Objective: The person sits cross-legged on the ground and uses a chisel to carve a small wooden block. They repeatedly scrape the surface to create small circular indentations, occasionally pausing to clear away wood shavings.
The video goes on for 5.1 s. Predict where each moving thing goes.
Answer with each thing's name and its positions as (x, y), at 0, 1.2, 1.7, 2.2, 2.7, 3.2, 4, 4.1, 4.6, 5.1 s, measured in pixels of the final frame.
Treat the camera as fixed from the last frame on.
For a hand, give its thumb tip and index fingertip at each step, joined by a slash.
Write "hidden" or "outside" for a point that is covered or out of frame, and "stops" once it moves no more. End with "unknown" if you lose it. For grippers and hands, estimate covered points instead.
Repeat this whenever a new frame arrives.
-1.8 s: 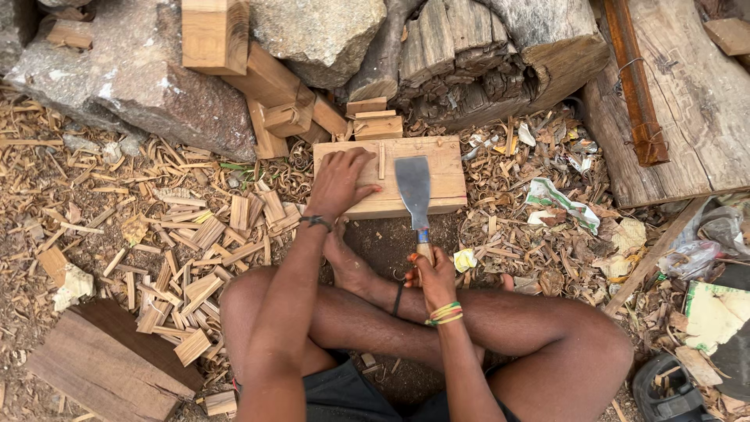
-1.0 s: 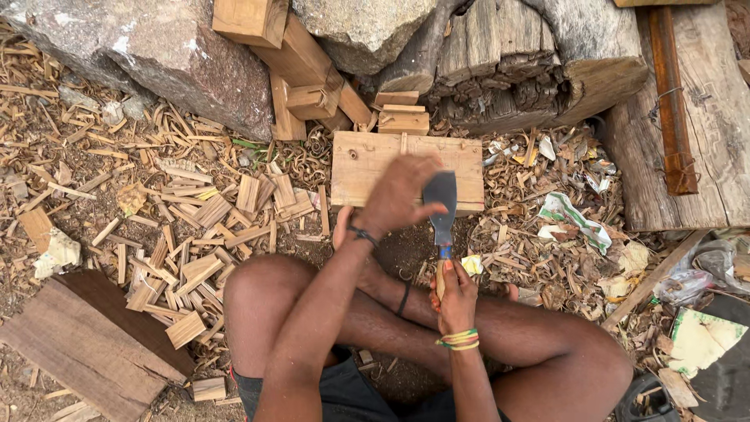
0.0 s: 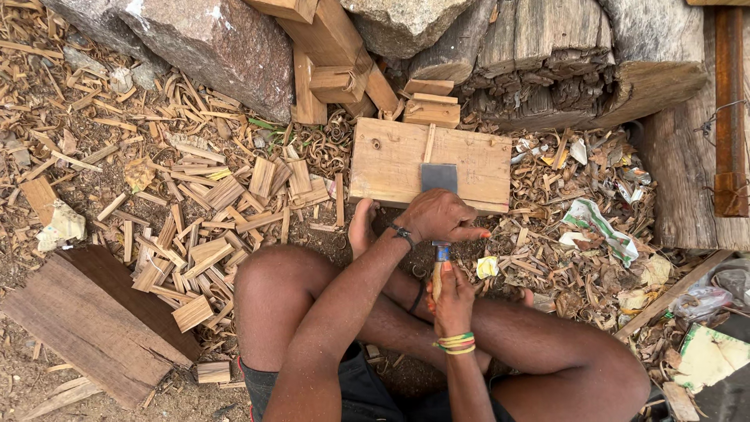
wide-bladed chisel with wooden handle: (441, 225) (434, 198) (442, 186) (482, 210) (455, 229) (456, 227) (452, 227) (447, 225) (438, 218) (439, 182)
left hand: (485, 239)/(457, 227) (484, 208)/(460, 198) (485, 189)/(459, 176) (527, 246)/(510, 227) (497, 253)/(471, 242) (497, 249)/(469, 238) (494, 238)/(464, 232) (492, 229)/(472, 231) (480, 219)/(475, 217) (482, 178)/(465, 178)
right hand: (447, 266)/(435, 267) (439, 231)/(428, 244) (441, 218)/(428, 227) (485, 247)/(470, 250) (469, 262)/(454, 276) (470, 263)/(454, 272) (465, 265)/(450, 275) (460, 262)/(447, 276) (440, 256)/(428, 266) (440, 217)/(428, 226)

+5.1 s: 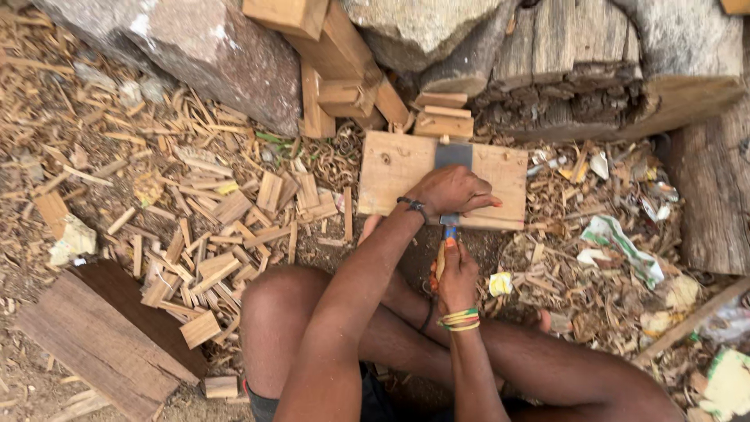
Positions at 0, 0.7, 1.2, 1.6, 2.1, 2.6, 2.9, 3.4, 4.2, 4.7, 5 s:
wide-bladed chisel with wooden handle: (451, 204) (486, 231) (476, 254) (476, 255) (475, 257) (463, 252) (458, 251) (451, 232) (487, 235) (470, 255) (469, 251)
small thin wooden stick: (445, 141) (445, 141) (443, 160) stops
left hand: (497, 202)/(479, 200) (463, 204)/(458, 186) (444, 197)/(442, 174) (445, 197)/(448, 169) (485, 225)/(481, 179) (513, 265)/(486, 255) (505, 253)/(480, 249) (498, 240)/(475, 232) (532, 250)/(512, 240) (515, 261)/(491, 254) (512, 253)/(488, 248)
right hand: (452, 240)/(439, 249) (485, 267)/(470, 269) (471, 294)/(464, 294) (480, 300)/(469, 294) (487, 301)/(470, 296) (478, 296)/(459, 298) (470, 293)/(454, 295) (456, 278)/(441, 280) (493, 277)/(474, 281) (486, 294)/(469, 300) (486, 293)/(467, 297)

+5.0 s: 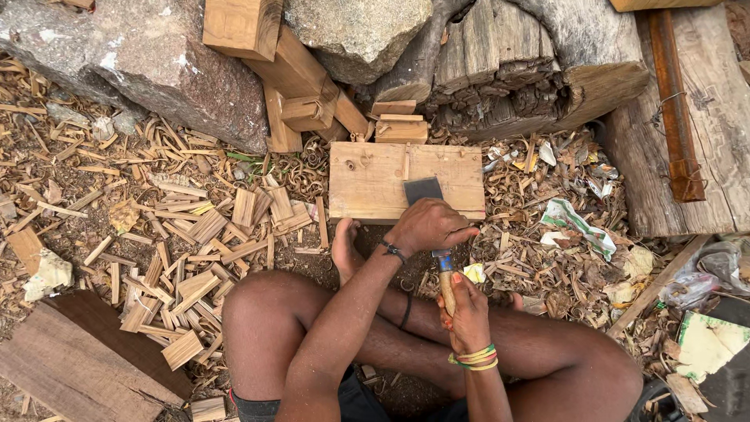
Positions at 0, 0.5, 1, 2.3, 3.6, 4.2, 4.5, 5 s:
wide-bladed chisel with wooden handle: (438, 238) (436, 238) (436, 237) (420, 202) (445, 243) (444, 244) (432, 238) (425, 234)
left hand: (476, 233)/(455, 233) (475, 233)/(458, 231) (473, 227)/(455, 227) (462, 189)/(440, 192) (416, 190)/(413, 170) (468, 237)/(470, 194) (474, 241)/(462, 231) (465, 227)/(442, 226)
right hand: (459, 276)/(443, 283) (456, 276)/(442, 284) (451, 275)/(438, 284) (428, 238)/(416, 244) (458, 281)/(446, 282) (453, 282)/(443, 281) (445, 278)/(434, 278) (436, 277)/(426, 280)

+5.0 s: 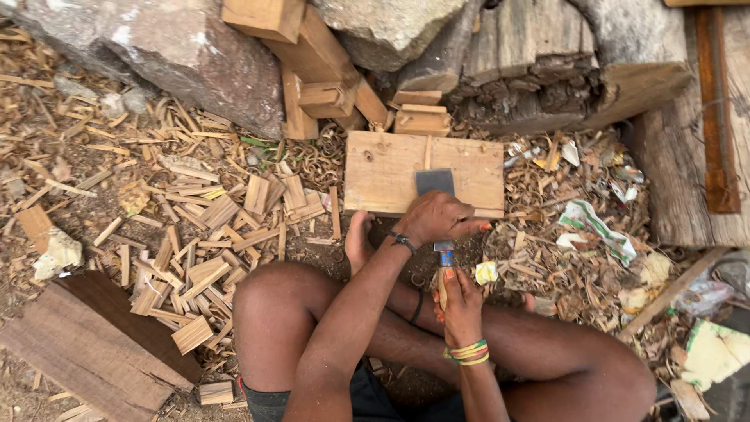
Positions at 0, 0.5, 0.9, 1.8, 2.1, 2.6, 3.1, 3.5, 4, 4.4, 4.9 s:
wide-bladed chisel with wooden handle: (442, 231) (435, 206) (450, 209) (460, 235) (456, 229) (444, 217) (437, 194) (484, 210) (468, 233) stops
small thin wooden stick: (428, 152) (428, 152) (428, 152) (428, 152) (428, 152) (428, 152) (428, 152) (440, 160) (443, 156) (442, 153) (440, 159)
left hand: (485, 226)/(460, 223) (483, 199)/(457, 196) (496, 220)/(481, 206) (505, 236)/(477, 235) (501, 240)/(469, 233) (490, 219)/(460, 212) (485, 195)/(460, 188) (433, 175)/(423, 147) (440, 182)/(438, 155) (442, 180)/(439, 160) (436, 178)/(435, 140)
right hand: (451, 275)/(440, 277) (439, 241)/(429, 250) (463, 245)/(448, 251) (479, 273)/(465, 282) (469, 271)/(456, 275) (449, 256)/(438, 260) (440, 228)/(428, 232) (488, 249)/(470, 248) (472, 272)/(461, 272) stops

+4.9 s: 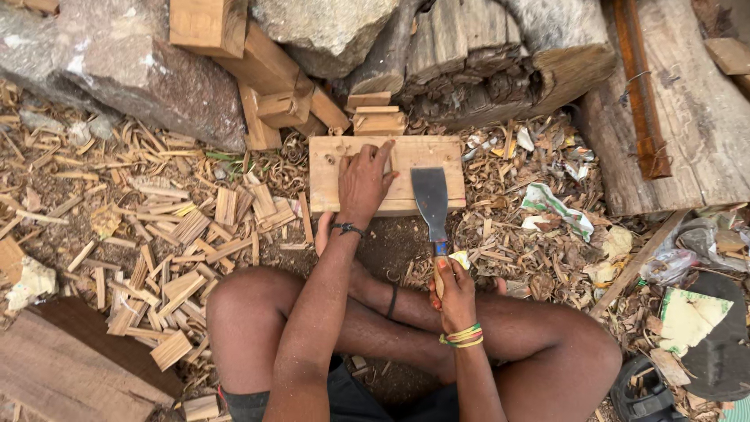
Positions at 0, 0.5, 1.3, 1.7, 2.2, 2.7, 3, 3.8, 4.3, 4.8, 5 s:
wide-bladed chisel with wooden handle: (436, 225) (429, 230) (416, 225) (411, 212) (416, 207) (427, 223) (425, 224) (414, 219) (411, 203) (407, 193) (454, 195)
left hand: (397, 176)/(389, 140) (459, 238)/(466, 196) (457, 224)/(437, 220) (452, 216)/(427, 210) (455, 216)/(439, 211) (469, 231)/(448, 227) (467, 229)/(449, 226) (455, 221)/(440, 219) (449, 196)/(429, 197) (436, 192)/(428, 182) (412, 187)/(402, 167)
right hand: (444, 261)/(434, 264) (447, 262)/(432, 268) (437, 261)/(421, 272) (420, 244)/(410, 259) (430, 243)/(412, 246) (446, 256)/(432, 263) (445, 257)/(431, 265) (427, 260)/(417, 265) (417, 237)/(407, 245) (426, 221)/(414, 230) (458, 236)/(442, 239)

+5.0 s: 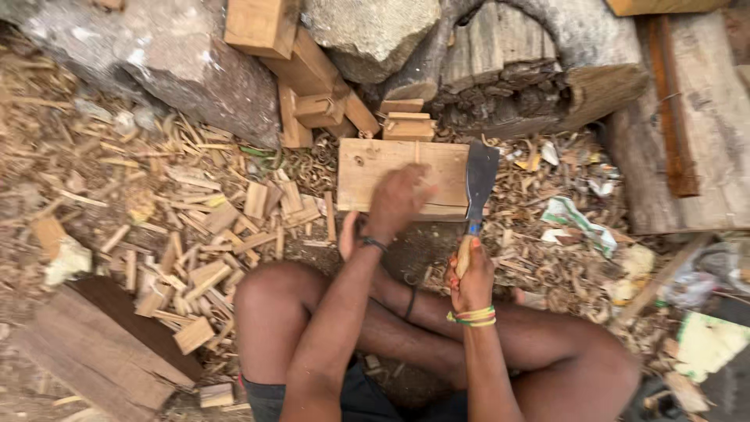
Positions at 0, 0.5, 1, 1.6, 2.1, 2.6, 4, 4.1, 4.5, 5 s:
wide-bladed chisel with wooden handle: (477, 203) (458, 236) (457, 235) (442, 229) (437, 206) (446, 196) (441, 210) (442, 206) (436, 196) (439, 203)
small thin wooden stick: (417, 154) (416, 153) (417, 150) (417, 150) (417, 150) (417, 150) outside outside outside hidden
left hand: (437, 192)/(428, 171) (422, 188)/(418, 168) (451, 198)/(435, 152) (472, 215)/(471, 212) (463, 188)/(471, 183) (451, 195)/(448, 183) (583, 23)/(573, 13) outside outside (216, 244)/(209, 234)
right hand: (478, 243)/(461, 245) (465, 274)/(455, 278) (467, 273)/(456, 274) (454, 266)/(442, 269) (444, 239)/(434, 247) (455, 230)/(441, 233) (441, 246)/(430, 253) (439, 244)/(429, 250) (436, 232)/(425, 242) (435, 240)/(426, 240)

